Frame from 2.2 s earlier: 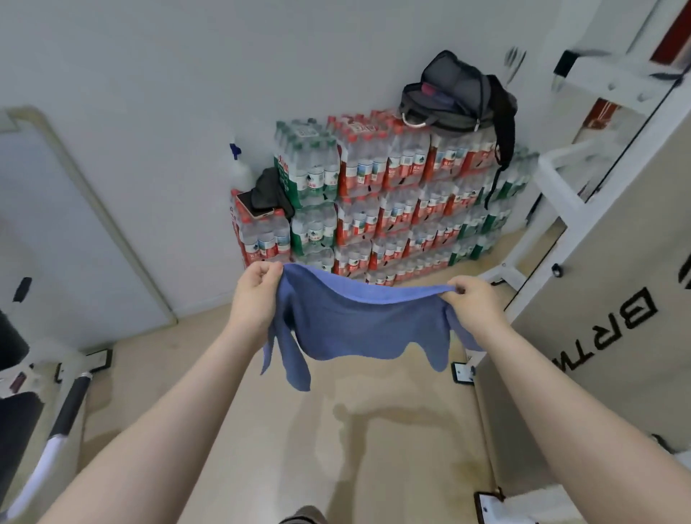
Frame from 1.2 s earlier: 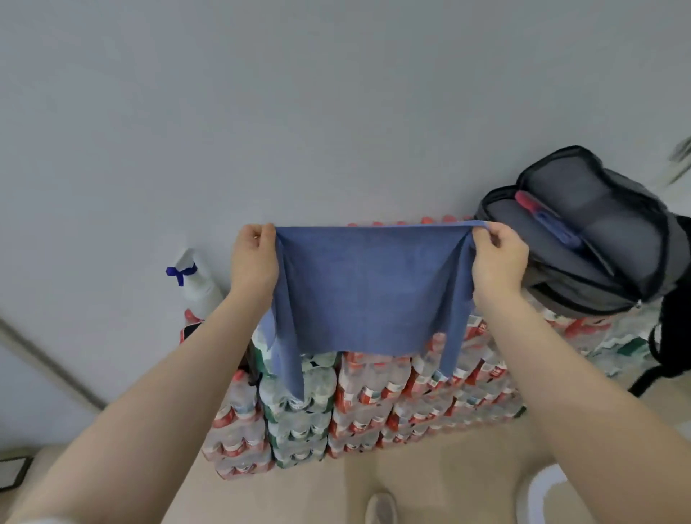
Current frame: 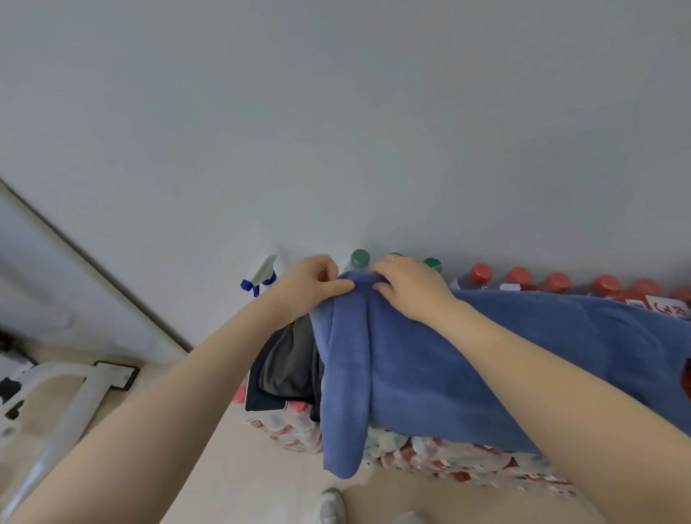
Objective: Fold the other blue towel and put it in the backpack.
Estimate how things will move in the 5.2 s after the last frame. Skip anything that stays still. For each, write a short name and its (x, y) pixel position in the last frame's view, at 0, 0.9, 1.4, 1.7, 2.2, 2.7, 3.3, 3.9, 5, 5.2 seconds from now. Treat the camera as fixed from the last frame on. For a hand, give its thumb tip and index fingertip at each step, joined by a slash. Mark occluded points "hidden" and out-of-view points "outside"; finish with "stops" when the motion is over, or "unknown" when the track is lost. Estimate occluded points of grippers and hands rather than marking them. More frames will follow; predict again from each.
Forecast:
blue towel: (464, 373) (468, 353) (484, 341) (503, 336) (531, 355) (531, 362) (558, 387) (410, 363) (386, 360) (385, 356)
left hand: (352, 280)/(334, 284) (562, 347)/(555, 303) (598, 329)/(573, 277) (612, 311)/(594, 277) outside/(689, 337) (686, 395)/outside (460, 289)/(479, 284) (330, 283)/(338, 291) (340, 249)/(353, 265) (338, 246)/(348, 266)
right hand: (378, 275)/(378, 280) (635, 328)/(631, 300) outside/(678, 260) (672, 256)/(682, 269) outside outside (582, 294)/(575, 290) (357, 271)/(353, 277) (335, 253)/(346, 257) (339, 250)/(354, 258)

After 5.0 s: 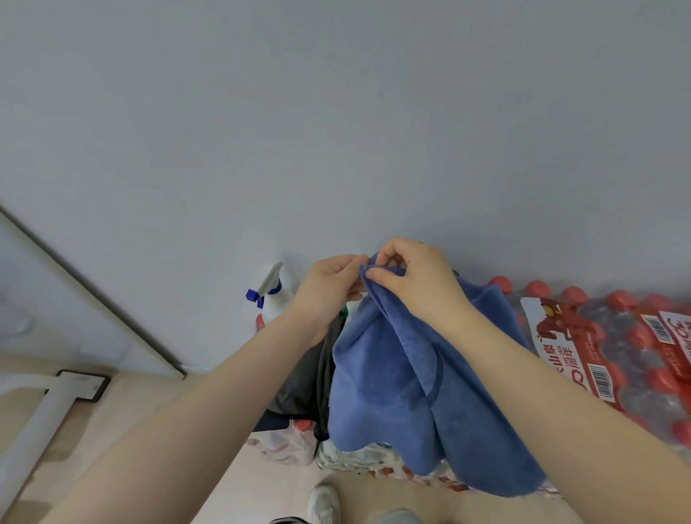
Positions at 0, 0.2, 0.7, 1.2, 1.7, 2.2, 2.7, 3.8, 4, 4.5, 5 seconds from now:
blue towel: (421, 384) (422, 380) (448, 397) outside outside outside (551, 436) (542, 359) (546, 375) (555, 386) (563, 395)
left hand: (366, 260)/(378, 278) (365, 257)/(379, 281) (402, 288)/(402, 301) outside outside outside (433, 312)/(440, 324) (413, 311)/(426, 324) (410, 370)/(433, 383) (454, 409)/(489, 433) (442, 405)/(426, 406)
right hand: (363, 265)/(375, 270) (368, 262)/(383, 271) (412, 287)/(416, 302) (625, 487)/outside outside outside outside/(690, 353) (452, 368)/(460, 369) (437, 461)/(434, 397) (507, 417)/(500, 419) (499, 474)/(477, 438)

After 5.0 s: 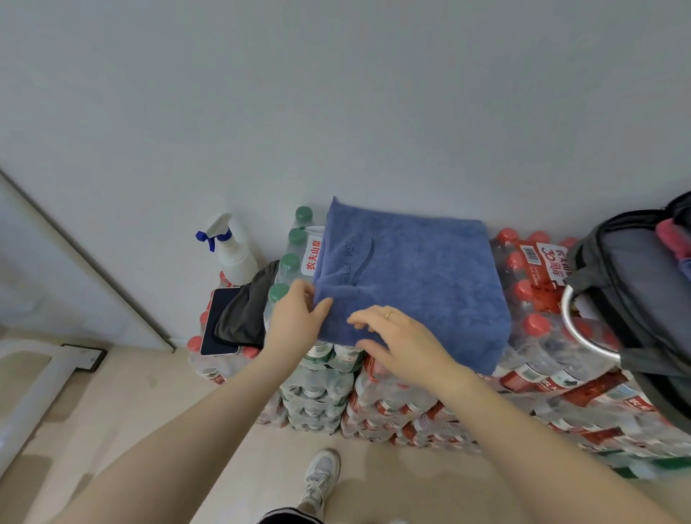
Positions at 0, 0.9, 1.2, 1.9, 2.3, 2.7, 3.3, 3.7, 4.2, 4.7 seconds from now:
blue towel: (412, 281) (409, 300) (408, 288) (402, 284) (405, 291) (406, 299) (419, 324) (430, 333) (431, 291) (420, 276)
left hand: (326, 294)/(315, 297) (316, 335)/(315, 339) (316, 317)/(311, 319) (315, 314)/(303, 331) (311, 332)/(302, 332) (315, 342)/(322, 340) (322, 350)/(316, 362) (318, 345)/(335, 352) (326, 288)/(340, 278) (350, 228)/(355, 243)
right hand: (358, 336)/(347, 314) (501, 357)/(503, 356) (394, 295)/(386, 286) (322, 261)/(316, 261) (353, 334)/(357, 301) (496, 355)/(511, 341) (509, 372)/(503, 372) (539, 372)/(549, 374) (558, 297)/(551, 288) (510, 239)/(499, 241)

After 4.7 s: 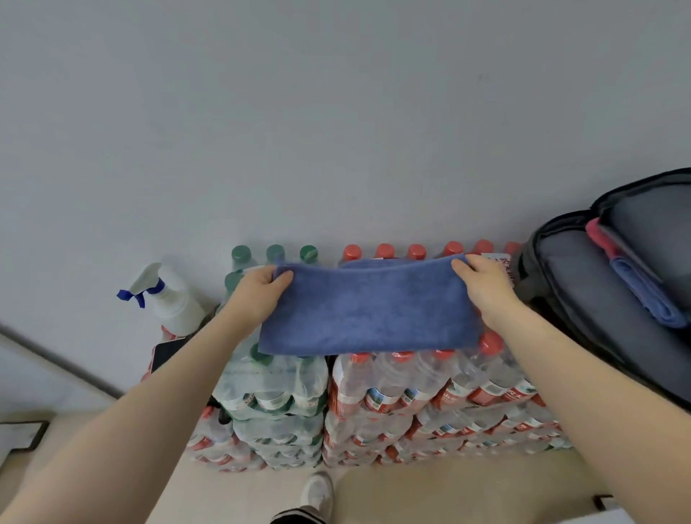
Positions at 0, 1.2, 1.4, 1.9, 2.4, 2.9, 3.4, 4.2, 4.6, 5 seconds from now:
blue towel: (369, 310) (352, 299) (353, 304) (332, 298) (339, 292) (398, 287) (375, 293) (380, 286) (406, 282) (423, 284)
left hand: (288, 270)/(295, 285) (335, 285)/(328, 258) (334, 279)/(320, 261) (298, 267)/(272, 252) (368, 308)/(375, 266) (436, 301)/(433, 264) (358, 261)/(368, 249) (348, 274)/(347, 274) (400, 240)/(394, 238) (429, 259)/(439, 277)
right hand: (453, 258)/(443, 261) (357, 283)/(356, 257) (397, 270)/(404, 250) (390, 272)/(410, 258) (404, 275)/(413, 274) (446, 249)/(447, 249) (385, 259)/(390, 267) (386, 268)/(402, 244) (418, 247)/(402, 249) (443, 260)/(441, 278)

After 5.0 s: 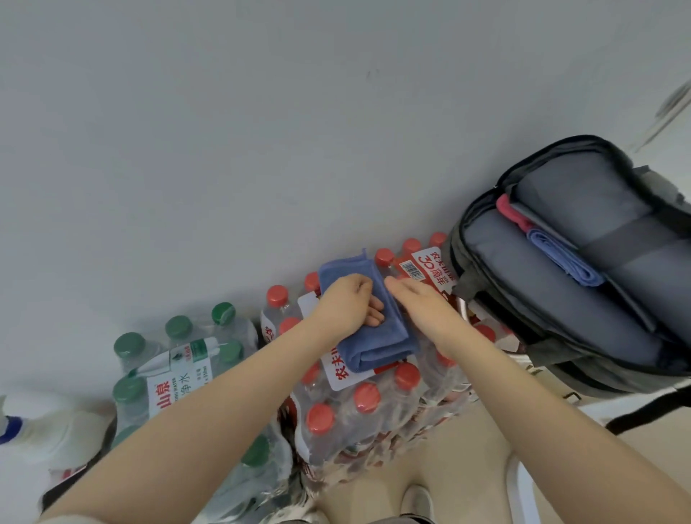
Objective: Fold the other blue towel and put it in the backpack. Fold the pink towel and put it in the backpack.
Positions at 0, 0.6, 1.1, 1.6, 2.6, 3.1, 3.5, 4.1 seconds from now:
blue towel: (367, 313) (366, 316) (443, 300) (565, 314) (668, 330) outside (669, 309) (634, 299)
gray backpack: (572, 265) (572, 265) (572, 265) (572, 265) outside outside outside (683, 275)
left hand: (366, 284)/(382, 301) (385, 347)/(375, 270) (420, 308)/(441, 257) (581, 306)/(564, 236) (661, 300)/outside (680, 370)/(688, 328) (665, 314)/(675, 285) (562, 319)/(539, 305)
right hand: (381, 282)/(383, 298) (374, 305)/(390, 267) (448, 280)/(437, 284) (592, 282)/(598, 261) outside outside outside (639, 322)/(658, 285)

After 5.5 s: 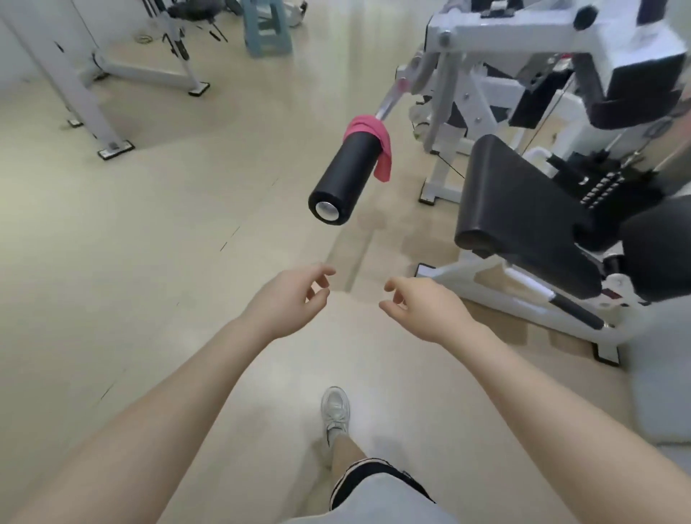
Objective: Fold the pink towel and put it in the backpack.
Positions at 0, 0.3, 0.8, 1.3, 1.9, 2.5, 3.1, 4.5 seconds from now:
pink towel: (370, 135) (370, 135) (370, 135) (360, 139) (360, 153) (353, 102) (334, 128) (427, 443)
left hand: (324, 286)/(336, 268) (296, 171)/(304, 164) (267, 88)/(275, 89) (321, 75)/(328, 77) (347, 83)/(355, 87) (344, 28)/(343, 36) (341, 44)/(342, 53) (550, 464)/(544, 486)
right hand: (380, 295)/(385, 282) (340, 181)/(343, 179) (304, 95)/(313, 96) (352, 104)/(361, 100) (368, 116)/(370, 114) (354, 47)/(358, 51) (292, 49)/(319, 37) (494, 502)/(510, 499)

